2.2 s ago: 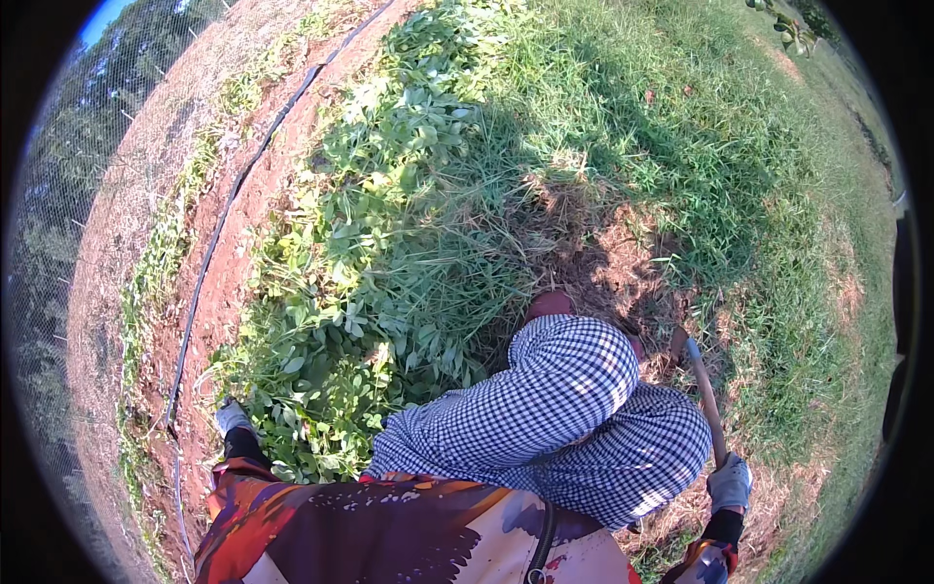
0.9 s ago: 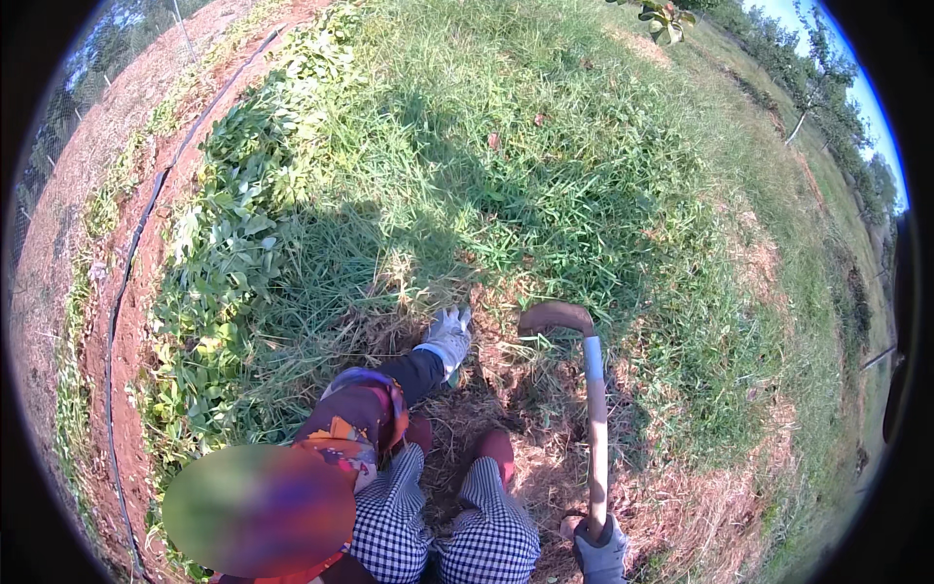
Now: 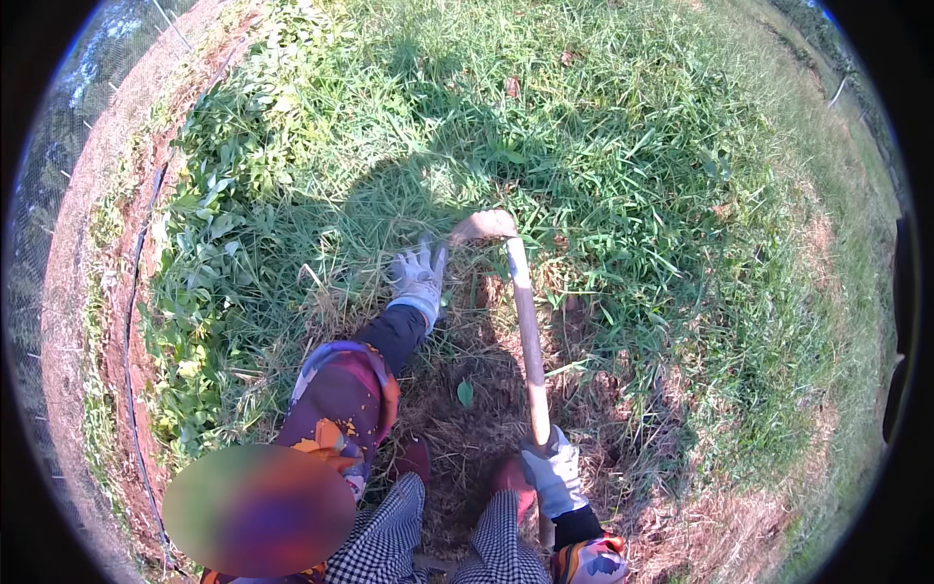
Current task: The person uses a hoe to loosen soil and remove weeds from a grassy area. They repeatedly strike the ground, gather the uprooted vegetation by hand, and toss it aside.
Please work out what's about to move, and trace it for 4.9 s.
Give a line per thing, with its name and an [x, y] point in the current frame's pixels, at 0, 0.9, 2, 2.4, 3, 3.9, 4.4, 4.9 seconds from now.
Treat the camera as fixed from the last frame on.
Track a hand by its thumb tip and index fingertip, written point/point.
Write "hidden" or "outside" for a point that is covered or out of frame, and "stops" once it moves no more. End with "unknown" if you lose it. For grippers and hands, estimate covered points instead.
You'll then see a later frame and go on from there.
sickle-shaped hoe with wooden handle: [527, 321] [540, 299] [553, 354] [533, 374] [540, 381] [518, 382] [544, 397] [518, 398]
bunch of uprooted grass and dry weeds: hidden [417, 282] [398, 326] [401, 313] [405, 321] [402, 329] [413, 339] [408, 352]
left hand: [439, 301]/[438, 240] [423, 308]/[416, 304] [405, 359]/[392, 341] [436, 339]/[419, 281] [407, 336]/[402, 334] [399, 345]/[398, 342] [400, 348]/[397, 345] [386, 361]/[384, 358]
right hand: [523, 449]/[534, 439] [530, 430]/[545, 424] [531, 476]/[540, 472] [525, 490]/[534, 483] [525, 497]/[533, 493] [511, 498]/[522, 490] [529, 512]/[537, 507] [516, 508]/[525, 500]

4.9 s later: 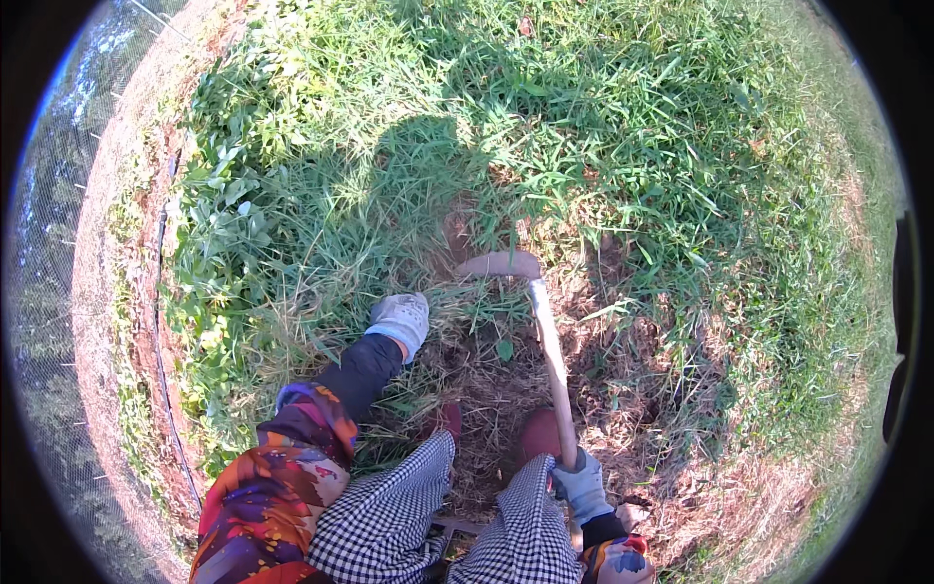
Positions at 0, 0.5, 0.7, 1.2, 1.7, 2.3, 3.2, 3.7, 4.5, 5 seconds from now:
sickle-shaped hoe with wooden handle: [552, 347] [542, 346] [575, 314] [603, 411] [554, 305] [551, 316] [523, 303] [523, 298] [549, 361] [537, 354]
bunch of uprooted grass and dry weeds: [435, 302] [398, 301] [409, 296] [420, 274] [419, 265] [434, 279] [406, 303] [400, 319] [394, 359] [402, 360]
left hand: [412, 312]/[410, 310] [371, 317]/[361, 303] [413, 309]/[397, 247] [446, 291]/[447, 267] [439, 298]/[440, 272] [439, 299]/[432, 288] [411, 319]/[399, 297] [384, 326]/[381, 315] [407, 372]/[369, 327] [395, 355]/[389, 323]
right hand: [550, 467]/[559, 458] [543, 466]/[553, 460] [573, 435]/[584, 432] [602, 513]/[616, 508] [549, 430]/[558, 424] [545, 438]/[558, 425] [532, 428]/[545, 417] [526, 420]/[535, 412] [554, 482]/[565, 475] [556, 474]/[566, 464]

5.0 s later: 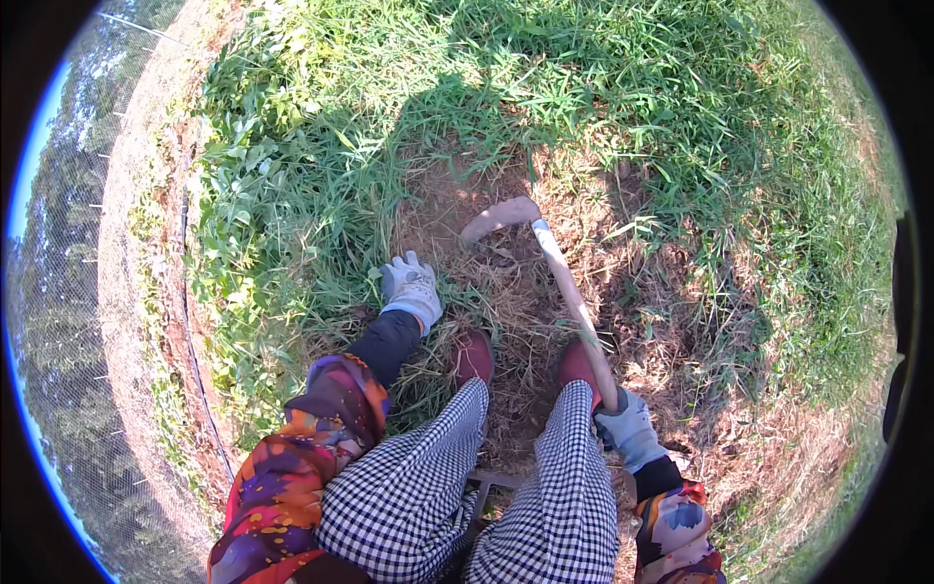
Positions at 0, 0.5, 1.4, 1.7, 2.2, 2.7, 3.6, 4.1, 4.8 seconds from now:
sickle-shaped hoe with wooden handle: [569, 289] [569, 293] [583, 327] [566, 247] [564, 239] [588, 230] [619, 315] [594, 226] [550, 350]
bunch of uprooted grass and dry weeds: [433, 304] [436, 308] [427, 314] [430, 324] [417, 326] [408, 321] [397, 307] [348, 308] [325, 296]
left hand: [426, 298]/[419, 268] [434, 290]/[425, 263] [422, 315]/[406, 290] [422, 325]/[405, 294] [413, 319]/[396, 294] [401, 325]/[383, 302] [370, 308]/[354, 292] [318, 323]/[316, 309] [303, 325]/[301, 317]
right hand: [595, 417]/[605, 406] [590, 418]/[601, 408] [607, 436]/[615, 428] [585, 382]/[595, 375] [589, 373]/[597, 361] [590, 368]/[596, 367] [663, 456]/[670, 443] [610, 371]/[616, 361] [604, 447]/[616, 431]

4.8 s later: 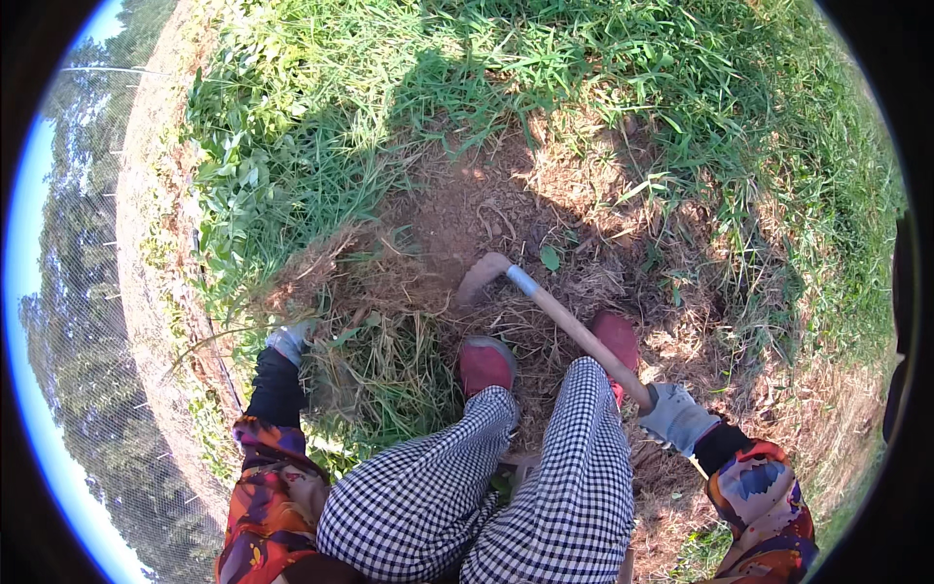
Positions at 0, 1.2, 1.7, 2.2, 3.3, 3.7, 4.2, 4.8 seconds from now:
sickle-shaped hoe with wooden handle: [569, 324] [541, 278] [515, 275] [464, 389] [407, 390] [388, 527] outside hidden
bunch of uprooted grass and dry weeds: [336, 299] [308, 302] [320, 317] [329, 342] [327, 356] [297, 398] [286, 401] [286, 387]
left hand: [317, 332]/[315, 324] [293, 345]/[290, 346] [296, 352]/[296, 351] [306, 361]/[305, 359] [325, 392]/[323, 388] [311, 418]/[310, 413] [304, 414]/[304, 409] [286, 399]/[290, 402]
right hand: [635, 421]/[646, 402] [621, 357]/[629, 340] [607, 348]/[619, 325] [539, 472]/[564, 455] [409, 443]/[415, 447] [421, 575]/[439, 571] outside [781, 574]/[775, 553]

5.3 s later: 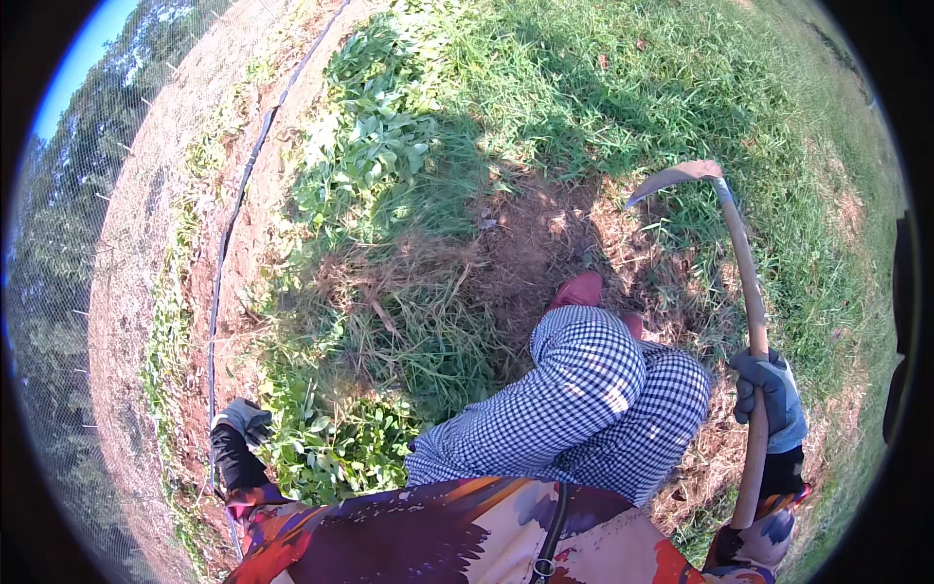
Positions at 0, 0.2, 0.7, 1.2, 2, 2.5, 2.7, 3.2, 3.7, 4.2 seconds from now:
sickle-shaped hoe with wooden handle: [746, 270] [736, 290] [711, 310] [728, 378] [717, 416] [736, 350] [701, 326] [605, 221] [560, 205] [576, 235]
bunch of uprooted grass and dry weeds: [365, 292] [365, 292] [365, 292] [377, 279] [352, 295] [364, 275] [360, 259] stops
handful of green grass: hidden hidden hidden hidden hidden hidden hidden [457, 189] [447, 200] [446, 219]
left hand: [271, 415]/[269, 418] [369, 340]/[371, 326] [483, 299]/[483, 274] [424, 313]/[419, 309] [383, 353]/[397, 317] [425, 355]/[425, 343] [446, 310]/[435, 314] [521, 220]/[522, 193] [463, 228]/[448, 215] [447, 234]/[442, 236]
right hand: [742, 355]/[742, 355] [731, 368]/[732, 366] [704, 408]/[707, 407] [700, 466]/[704, 464] [689, 489]/[695, 487] [701, 456]/[708, 454] [686, 434]/[693, 427] [617, 314]/[626, 310] [595, 285]/[602, 278] [604, 305]/[608, 298]

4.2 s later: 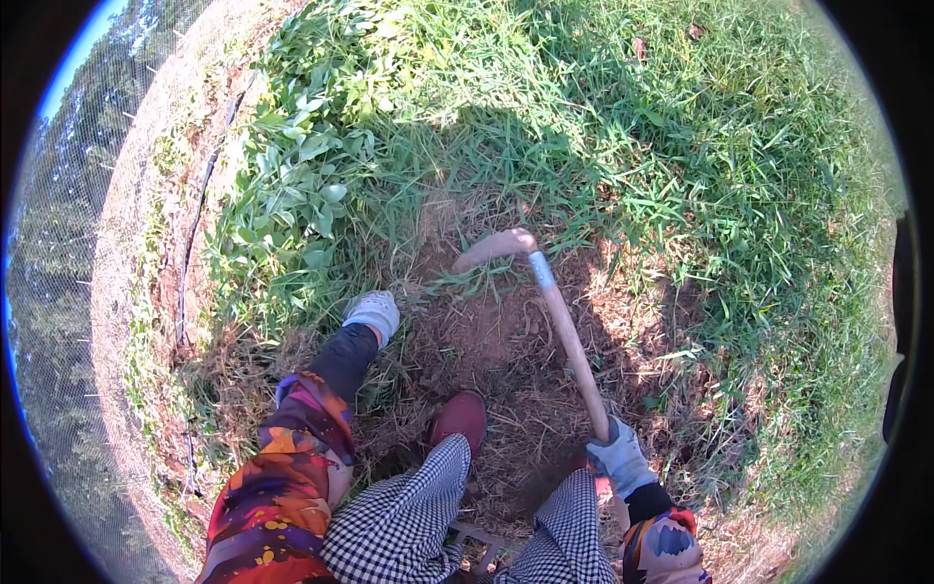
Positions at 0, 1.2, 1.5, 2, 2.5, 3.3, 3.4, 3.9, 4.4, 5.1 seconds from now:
sickle-shaped hoe with wooden handle: [565, 324] [566, 305] [501, 283] [511, 342] [519, 379] [491, 295] [477, 302] [507, 292] [497, 321] [497, 313]
handful of green grass: [382, 289] [370, 273] [370, 290] [373, 331] [350, 316] [362, 343] [352, 344] [344, 348] [335, 352] [300, 362]
left hand: [391, 299]/[387, 297] [402, 299]/[368, 243] [392, 323]/[375, 281] [375, 346]/[370, 345] [348, 333]/[337, 318] [362, 363]/[359, 363] [351, 365]/[348, 367] [339, 369]/[334, 370] [335, 379]/[326, 380] [297, 394]/[285, 375]
right hand: [580, 436]/[590, 421] [569, 431]/[581, 423] [539, 401]/[551, 390] [565, 448]/[577, 428] [584, 482]/[598, 458] [528, 425]/[538, 413] [523, 429]/[534, 416] [537, 427]/[548, 413] [537, 442]/[548, 429] [540, 446]/[551, 433]

